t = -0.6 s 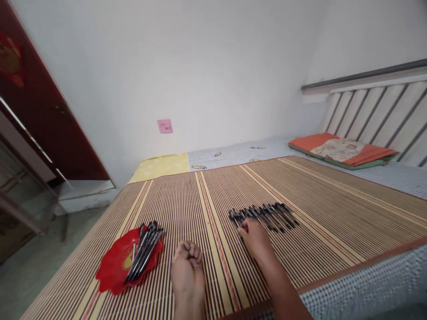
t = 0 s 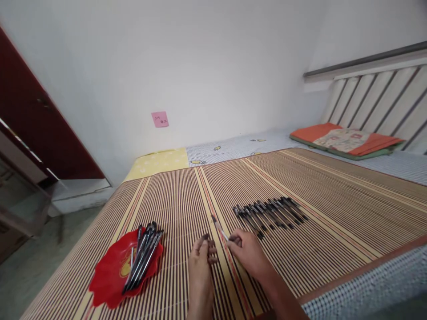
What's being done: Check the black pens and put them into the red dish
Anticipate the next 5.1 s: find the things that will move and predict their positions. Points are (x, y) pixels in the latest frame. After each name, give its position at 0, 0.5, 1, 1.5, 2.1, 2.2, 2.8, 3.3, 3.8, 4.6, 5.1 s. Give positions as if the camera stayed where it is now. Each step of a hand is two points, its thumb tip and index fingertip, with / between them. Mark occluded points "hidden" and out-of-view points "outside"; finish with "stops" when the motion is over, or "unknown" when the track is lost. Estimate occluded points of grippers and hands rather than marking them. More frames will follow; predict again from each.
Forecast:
black pen (barrel): (220, 230) (204, 244) (200, 242) (199, 238) (201, 237) (204, 238) (200, 239) (211, 240) (213, 241) (210, 241) (218, 244)
black pen cap: (237, 212) (237, 212) (215, 231) (200, 230) (205, 235) (209, 236) (205, 240) (209, 238) (209, 239) (214, 239) (210, 237)
black pen refill with tip: hidden hidden (238, 221) (238, 219) (216, 218) (211, 217) (211, 222) (225, 225) (228, 231) (227, 225) (240, 212)
left hand: (210, 241)/(208, 240) (209, 237)/(207, 237) (204, 236)/(199, 234) (201, 235)/(200, 228) (209, 236)/(209, 236) (211, 237)/(211, 235) (212, 240)/(209, 241) (222, 244)/(219, 247) (222, 246)/(222, 250) (216, 241)/(221, 244) (219, 240)/(229, 244)
right hand: (229, 243)/(228, 246) (239, 214)/(240, 215) (220, 233)/(222, 236) (243, 224)/(243, 224) (218, 226)/(218, 228) (213, 228)/(213, 230) (221, 215)/(216, 214) (229, 209)/(229, 207) (233, 211)/(231, 209) (233, 211)/(234, 209) (252, 199)/(254, 199)

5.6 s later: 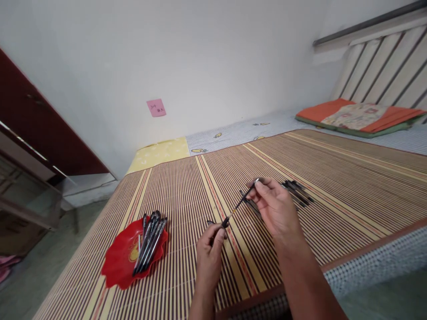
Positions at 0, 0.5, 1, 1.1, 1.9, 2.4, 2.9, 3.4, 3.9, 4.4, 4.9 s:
black pen (barrel): (220, 229) (219, 229) (221, 230) (222, 231) (217, 233) (216, 232) (216, 230) (216, 229) (212, 229) (187, 226) (199, 227)
black pen refill with tip: (244, 197) (244, 197) (239, 201) (235, 206) hidden hidden hidden hidden hidden hidden hidden
left hand: (224, 229)/(229, 229) (224, 229)/(229, 229) (224, 229)/(229, 229) (224, 230)/(228, 230) (219, 231)/(216, 232) (218, 230)/(216, 234) (217, 230)/(215, 232) (216, 229)/(215, 230) (217, 228)/(216, 234) (193, 225)/(187, 222) (200, 225)/(199, 223)
right hand: (254, 183)/(256, 181) (255, 183)/(257, 181) (247, 189)/(248, 186) (239, 193)/(240, 191) (219, 212)/(219, 211) (218, 209)/(217, 209) (219, 209)/(213, 208) (219, 211)/(214, 208) (214, 209)/(218, 214) (211, 219)/(210, 216) (219, 227)/(216, 226)

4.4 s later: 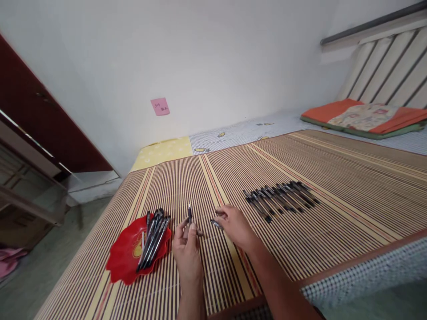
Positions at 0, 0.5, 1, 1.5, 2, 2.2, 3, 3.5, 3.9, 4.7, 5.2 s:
black pen (barrel): (190, 224) (202, 226) (211, 226) (217, 227) (216, 225) (216, 223) (213, 219) (144, 225) (141, 233) (144, 238) (145, 236)
black pen cap: (216, 222) (217, 223) (230, 197) (227, 201) (220, 209) (219, 209) (213, 208) (144, 213) hidden hidden hidden
left hand: (196, 223)/(190, 220) (203, 224)/(203, 221) (213, 224)/(214, 224) (219, 226)/(220, 226) (218, 227)/(217, 228) (218, 227)/(218, 230) (216, 226)/(214, 224) (157, 232)/(153, 233) (145, 231)/(143, 237) (145, 232)/(146, 234) (183, 222)/(179, 241)
right hand: (215, 217)/(213, 214) (221, 226)/(219, 225) (227, 198)/(230, 198) (224, 202)/(226, 201) (217, 211)/(220, 211) (215, 212)/(219, 213) (226, 208)/(234, 226) (207, 241)/(219, 247) (216, 220)/(222, 229) (219, 219)/(224, 226) (202, 247)/(206, 255)

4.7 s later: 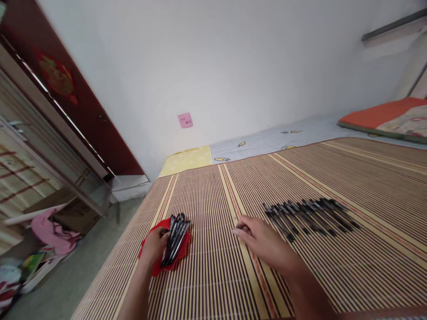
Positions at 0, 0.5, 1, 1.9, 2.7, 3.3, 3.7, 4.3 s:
black pen (barrel): (280, 224) (280, 224) (280, 224) (277, 222) (219, 228) (224, 227) (226, 228) (229, 229)
black pen refill with tip: hidden hidden hidden hidden (278, 218) (273, 218) (254, 212) (241, 211)
left hand: (170, 231)/(170, 233) (202, 227)/(199, 244) (218, 225)/(220, 246) (216, 225)/(217, 244) (219, 224)/(223, 221) (225, 226)/(229, 225) (227, 227)/(231, 226) (241, 234)/(239, 232)
right hand: (236, 229)/(240, 237) (218, 251)/(221, 259) (248, 230)/(247, 233) (286, 230)/(278, 228) (234, 236)/(231, 233) (279, 224)/(278, 225) (257, 217)/(256, 220) (238, 218)/(241, 216)

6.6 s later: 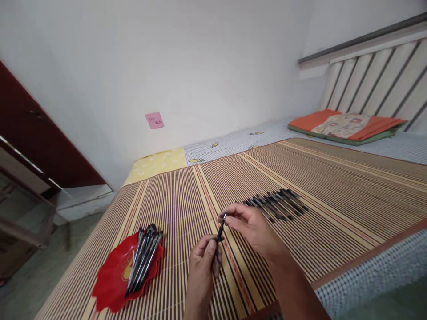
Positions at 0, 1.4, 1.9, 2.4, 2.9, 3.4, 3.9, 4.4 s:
black pen (barrel): (218, 240) (216, 240) (216, 238) (210, 237) (209, 235) (204, 234) (206, 232) (213, 235)
black pen cap: (238, 205) (238, 205) (238, 205) (238, 205) (238, 205) (235, 210) (232, 219) (227, 206)
left hand: (216, 239)/(219, 240) (220, 240)/(218, 235) (220, 238)/(218, 235) (213, 238)/(212, 238) (213, 236)/(212, 237) (208, 233)/(207, 235) (208, 234)/(209, 236) (216, 236)/(217, 236)
right hand: (224, 218)/(220, 217) (218, 221)/(220, 222) (217, 219)/(220, 221) (210, 218)/(212, 224) (211, 215)/(208, 222) (233, 217)/(235, 215) (233, 222)/(229, 218) (227, 206)/(228, 204)

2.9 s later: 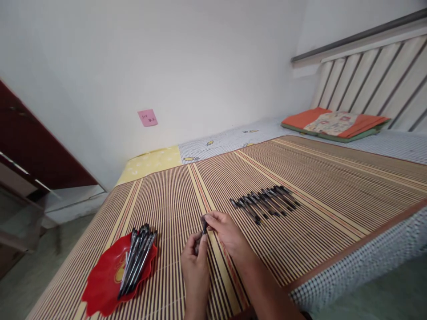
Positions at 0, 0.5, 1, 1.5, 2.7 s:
black pen cap: (234, 204) (230, 207) (226, 217) (221, 204) (206, 218)
right hand: (205, 214)/(202, 220) (228, 215)/(229, 213) (228, 220)/(224, 215) (221, 204)/(222, 202) (251, 195)/(250, 185)

